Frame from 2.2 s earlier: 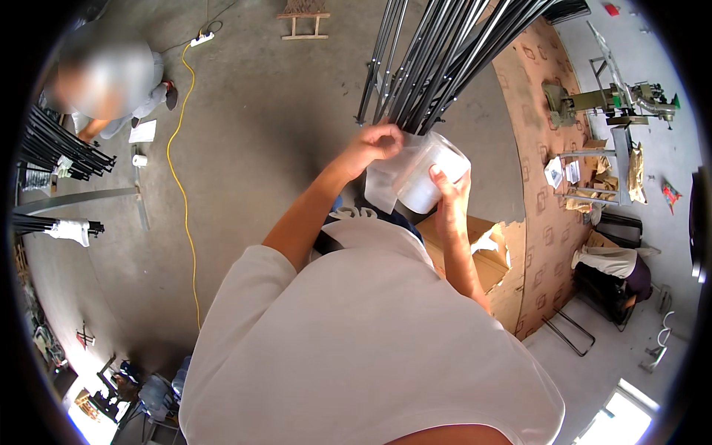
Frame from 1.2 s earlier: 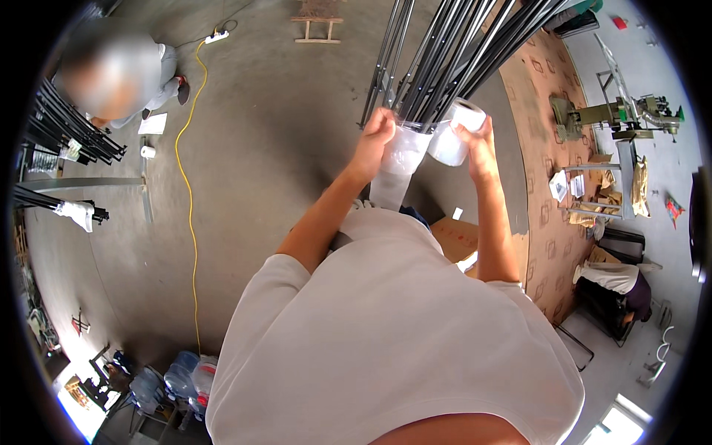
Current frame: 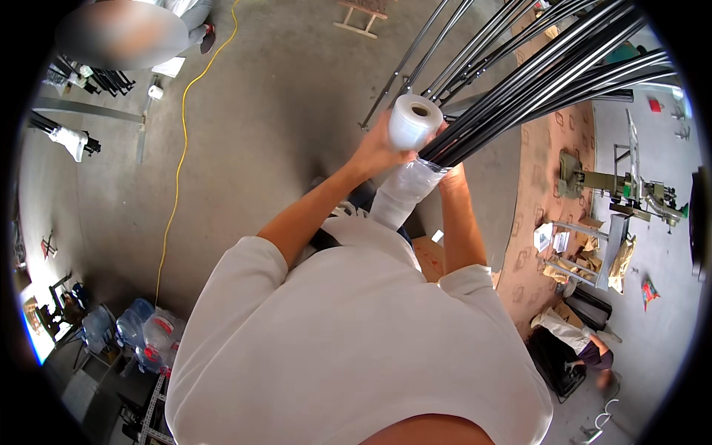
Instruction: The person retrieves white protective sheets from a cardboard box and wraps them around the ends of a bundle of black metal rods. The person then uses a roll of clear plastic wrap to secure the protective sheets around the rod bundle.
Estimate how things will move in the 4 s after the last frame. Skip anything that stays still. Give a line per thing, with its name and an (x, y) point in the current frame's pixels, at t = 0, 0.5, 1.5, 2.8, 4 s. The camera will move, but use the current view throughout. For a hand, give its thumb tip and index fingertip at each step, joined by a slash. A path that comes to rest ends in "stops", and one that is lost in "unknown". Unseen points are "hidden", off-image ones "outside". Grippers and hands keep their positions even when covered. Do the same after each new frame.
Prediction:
roll of clear plastic wrap: (413, 122) (421, 123) (424, 225) (440, 218) (457, 212)
bundle of black metal rods: (528, 83) (536, 79) (543, 76) (559, 72) (559, 72)
white protective sheet: (403, 194) (404, 191) (403, 173) (416, 178) (416, 178)
left hand: (417, 155)/(396, 109) (425, 151)/(405, 117) (402, 251)/(431, 200) (430, 253)/(439, 200) (452, 234)/(458, 182)
right hand: (428, 130)/(425, 112) (427, 152)/(447, 144) (426, 145)/(433, 140) (480, 243)/(475, 232) (480, 226)/(471, 199)

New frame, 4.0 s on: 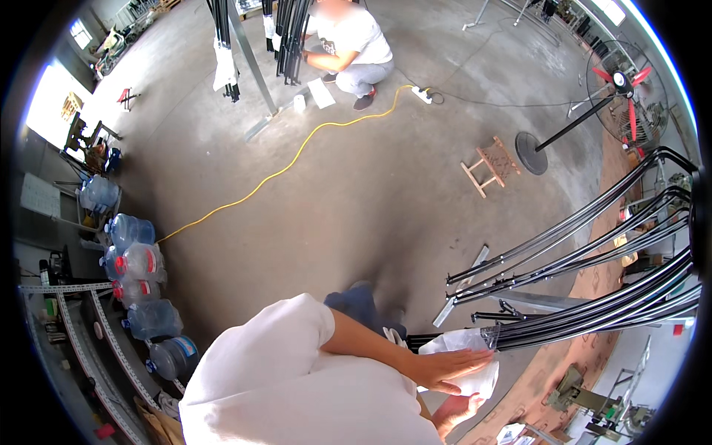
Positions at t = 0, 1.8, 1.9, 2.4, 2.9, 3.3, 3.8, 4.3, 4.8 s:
roll of clear plastic wrap: (473, 379) (491, 320) (496, 302) (486, 276) (469, 271) (468, 276) (460, 274) (450, 293) (450, 304)
bundle of black metal rods: (606, 311) (606, 311) (606, 311) (545, 298) (550, 280) (577, 285) (582, 292) (551, 286) (545, 292)
white protective sheet: (458, 342) (458, 342) (458, 342) (457, 328) (454, 323) (446, 321) (439, 317) (450, 324) (450, 329)
left hand: (461, 392)/(490, 359) (475, 280)/(463, 294) (483, 287)/(478, 308) (480, 304)/(480, 299) (456, 293)/(473, 269) (457, 300)/(484, 266) (443, 298)/(468, 260) (441, 308)/(464, 278) (439, 326)/(467, 293)
right hand: (483, 397)/(485, 375) (495, 310)/(491, 310) (494, 301)/(493, 294) (481, 284)/(478, 278) (472, 285)/(478, 248) (503, 296)/(484, 267) (469, 305)/(476, 293) (473, 303)/(479, 292) (473, 301)/(476, 294)

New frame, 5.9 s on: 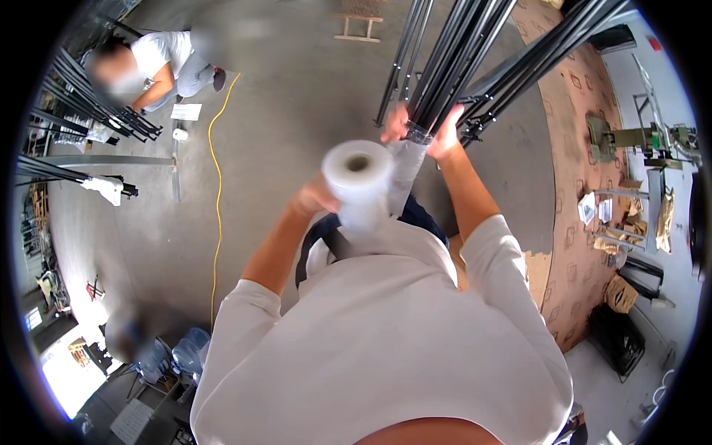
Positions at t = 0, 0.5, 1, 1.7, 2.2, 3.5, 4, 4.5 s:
roll of clear plastic wrap: (359, 184) (336, 189) (345, 179) (396, 155) (485, 191) hidden hidden hidden
bundle of black metal rods: (454, 58) (440, 65) (433, 48) outside stops
white protective sheet: (407, 169) (394, 163) (388, 143) (390, 109) stops
left hand: (340, 213)/(380, 158) (317, 205)/(346, 159) (332, 192)/(349, 157) (397, 160)/(400, 139) (462, 187)/(473, 168) unknown
right hand: (460, 104)/(408, 120) (385, 108)/(389, 149) (401, 117)/(380, 120) (410, 175)/(427, 150) (486, 196)/(494, 178) unknown

